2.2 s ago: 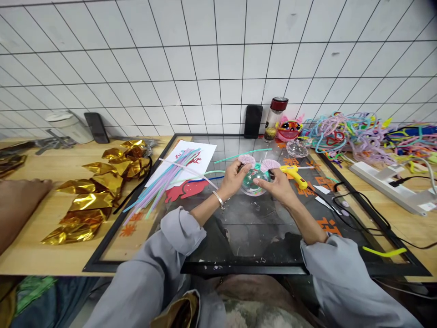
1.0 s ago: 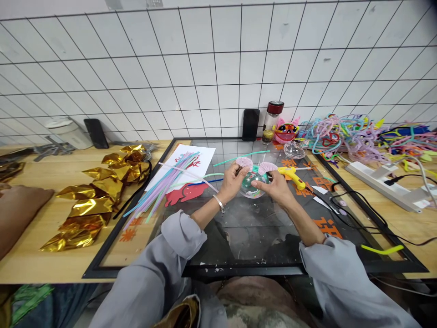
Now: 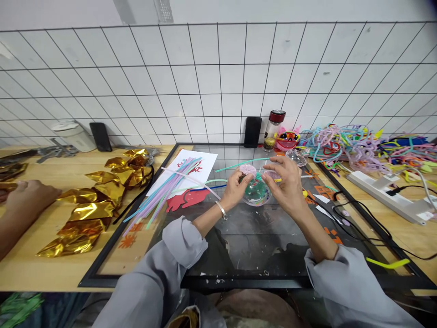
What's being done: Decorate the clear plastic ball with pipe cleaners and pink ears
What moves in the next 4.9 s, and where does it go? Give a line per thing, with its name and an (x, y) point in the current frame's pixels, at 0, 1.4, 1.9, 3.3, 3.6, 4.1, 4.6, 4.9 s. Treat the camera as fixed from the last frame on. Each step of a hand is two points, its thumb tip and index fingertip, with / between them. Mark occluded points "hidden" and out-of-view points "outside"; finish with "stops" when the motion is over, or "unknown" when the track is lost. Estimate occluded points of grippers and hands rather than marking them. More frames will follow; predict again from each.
right hand: (263, 174)/(262, 169) (255, 183)/(254, 176) (257, 173)/(254, 175) (255, 183)/(254, 179) (254, 183)/(254, 180) (257, 175)/(255, 180) stops

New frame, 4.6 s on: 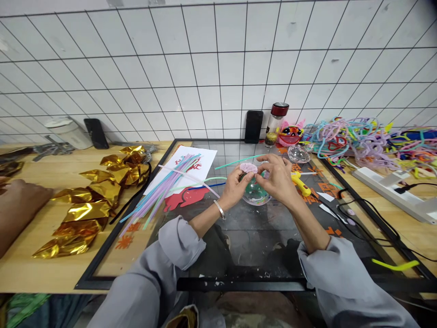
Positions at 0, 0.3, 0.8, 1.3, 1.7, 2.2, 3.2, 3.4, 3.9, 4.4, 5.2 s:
right hand: (256, 174)/(256, 178) (256, 175)/(256, 179) (257, 175)/(256, 178) (257, 176)/(255, 169) (264, 177)/(262, 164) (266, 176)/(270, 174) (265, 176)/(269, 181) (265, 176)/(269, 182) (265, 176)/(269, 182) (263, 179)/(266, 176) (259, 170)/(257, 173)

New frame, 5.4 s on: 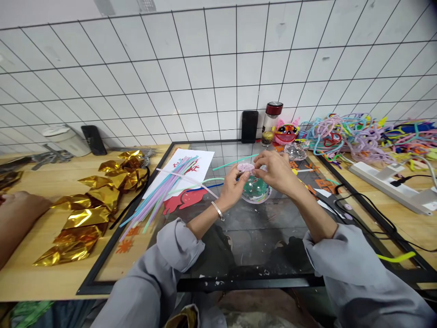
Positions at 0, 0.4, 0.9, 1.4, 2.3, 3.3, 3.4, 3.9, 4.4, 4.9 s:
left hand: (250, 171)/(252, 170) (255, 179)/(251, 168) (256, 179)/(244, 168) (255, 180)/(251, 177) (256, 180)/(252, 174) (257, 181)/(242, 176) (257, 180)/(242, 176) (257, 181)/(243, 176) (258, 180)/(240, 175) (258, 181)/(240, 168)

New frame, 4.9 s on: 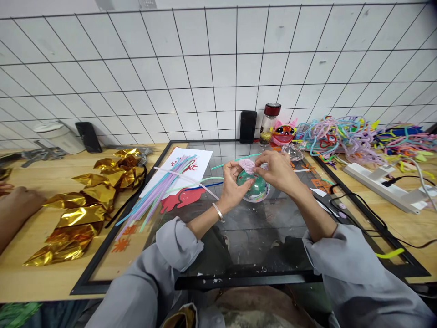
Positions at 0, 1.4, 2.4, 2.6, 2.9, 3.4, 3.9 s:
left hand: (256, 180)/(238, 167) (256, 180)/(241, 157) (252, 174)/(246, 162) (250, 171)/(251, 166) (249, 170)/(251, 167) (250, 170)/(251, 169) (248, 170)/(249, 171)
right hand: (254, 169)/(254, 171) (255, 169)/(254, 172) (255, 169)/(253, 172) (254, 168)/(254, 172) (253, 169)/(254, 172) (258, 165)/(255, 162) (275, 161)/(274, 153)

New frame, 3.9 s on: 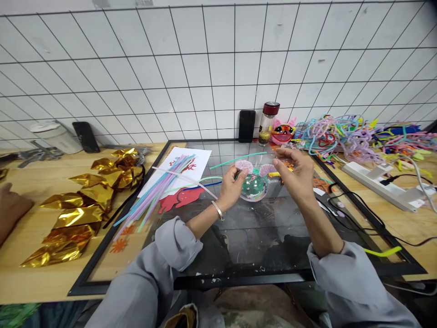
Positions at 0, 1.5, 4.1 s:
left hand: (247, 169)/(248, 170) (248, 172)/(247, 169) (254, 184)/(243, 165)
right hand: (273, 160)/(273, 152) (251, 187)/(257, 174) (251, 186)/(258, 167)

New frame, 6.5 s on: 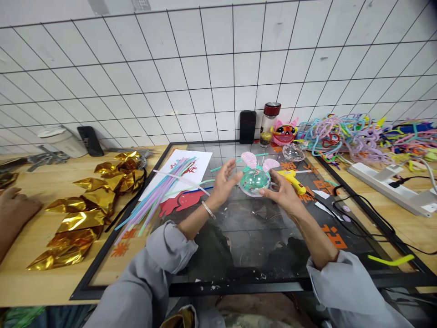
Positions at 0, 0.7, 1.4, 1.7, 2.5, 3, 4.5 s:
dark blue pipe cleaner: hidden (228, 183) (232, 169) (245, 194) (271, 165) (275, 167) (262, 168)
left hand: (240, 172)/(236, 161) (216, 185)/(215, 185) (209, 173)/(211, 174) (231, 193)/(228, 191) (224, 175)/(235, 165) (224, 169)/(235, 164) (228, 167)/(232, 162)

